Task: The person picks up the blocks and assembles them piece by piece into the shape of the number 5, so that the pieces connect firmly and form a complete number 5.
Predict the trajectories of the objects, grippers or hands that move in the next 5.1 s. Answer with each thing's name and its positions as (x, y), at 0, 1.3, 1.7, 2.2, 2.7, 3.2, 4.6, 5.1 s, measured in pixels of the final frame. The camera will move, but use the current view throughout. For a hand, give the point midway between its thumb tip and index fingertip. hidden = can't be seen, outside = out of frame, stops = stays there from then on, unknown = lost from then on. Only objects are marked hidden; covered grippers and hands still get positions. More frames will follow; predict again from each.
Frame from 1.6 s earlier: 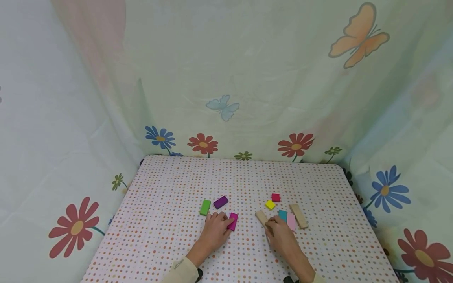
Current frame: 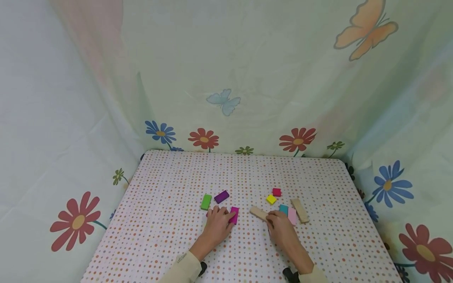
magenta rectangular block: (234, 215) (237, 214) (238, 214) (238, 212) (238, 210) (237, 209) (237, 204) (238, 205)
long plain wooden block: (261, 215) (254, 210) (254, 209) (253, 207) (253, 205) stops
left hand: (244, 218) (248, 216) (249, 216) (248, 214) (248, 212) (248, 210) (247, 205) (246, 205)
right hand: (277, 221) (271, 213) (270, 212) (269, 210) (268, 208) (268, 207) (267, 204) (267, 203)

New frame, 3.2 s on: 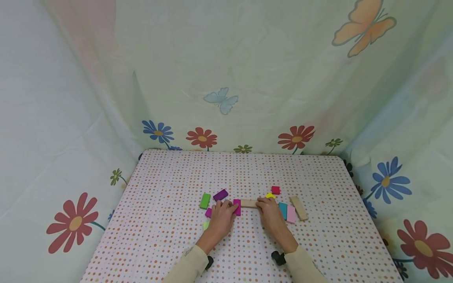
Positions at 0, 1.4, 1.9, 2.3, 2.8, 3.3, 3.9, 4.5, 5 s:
long plain wooden block: (299, 208) (299, 208) (299, 208) (299, 208) (298, 207) (298, 207) (298, 207) (300, 205) (272, 210)
dark purple rectangular block: (221, 195) (221, 195) (221, 195) (221, 195) (221, 195) (221, 195) (221, 197) (224, 205) (231, 219)
left hand: (247, 209) (246, 204) (245, 204) (241, 201) (233, 198) (230, 198) (228, 198) (231, 205) (238, 219)
right hand: (267, 205) (266, 202) (266, 202) (276, 200) (304, 201) (308, 205) (308, 209) (310, 207) (285, 213)

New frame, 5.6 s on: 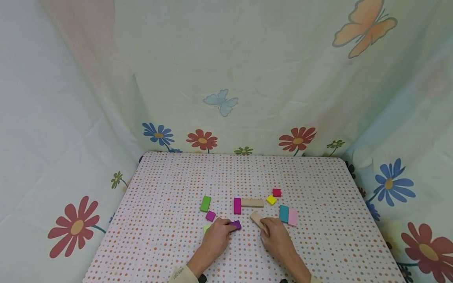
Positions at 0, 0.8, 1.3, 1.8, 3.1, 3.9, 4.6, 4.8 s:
left hand: (242, 229) (242, 232) (244, 231) (246, 227) (246, 224) (249, 218) (257, 212) (258, 214)
right hand: (271, 225) (275, 230) (275, 228) (273, 226) (268, 221) (273, 215) (281, 200) (281, 199)

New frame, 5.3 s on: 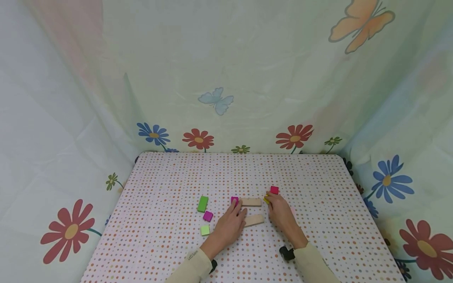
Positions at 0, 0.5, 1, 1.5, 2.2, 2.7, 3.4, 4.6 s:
right hand: (278, 200) (278, 202) (276, 203) (274, 204) (273, 204) (273, 204) (272, 203) (282, 188)

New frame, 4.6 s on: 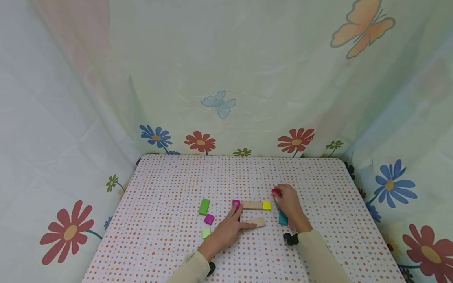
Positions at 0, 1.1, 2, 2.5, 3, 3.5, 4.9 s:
small red square block: (277, 193) (277, 202) (271, 217) (272, 219) stops
right hand: (283, 191) (284, 200) (279, 216) (279, 219) (280, 221) (279, 222) (286, 214)

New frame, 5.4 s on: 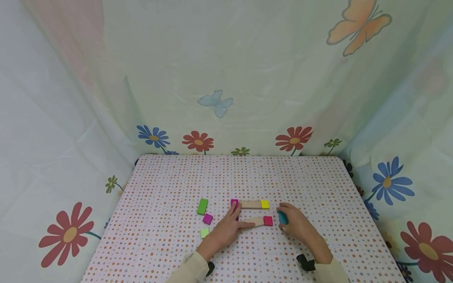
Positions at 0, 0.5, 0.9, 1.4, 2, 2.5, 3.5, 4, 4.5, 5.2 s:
teal rectangular block: (282, 218) (282, 217) (283, 216) (281, 221) (277, 249) (276, 245) (271, 239) (271, 236) stops
right hand: (288, 218) (287, 218) (287, 217) (285, 221) (280, 250) (281, 247) (280, 244) (279, 241) (280, 239) (280, 237)

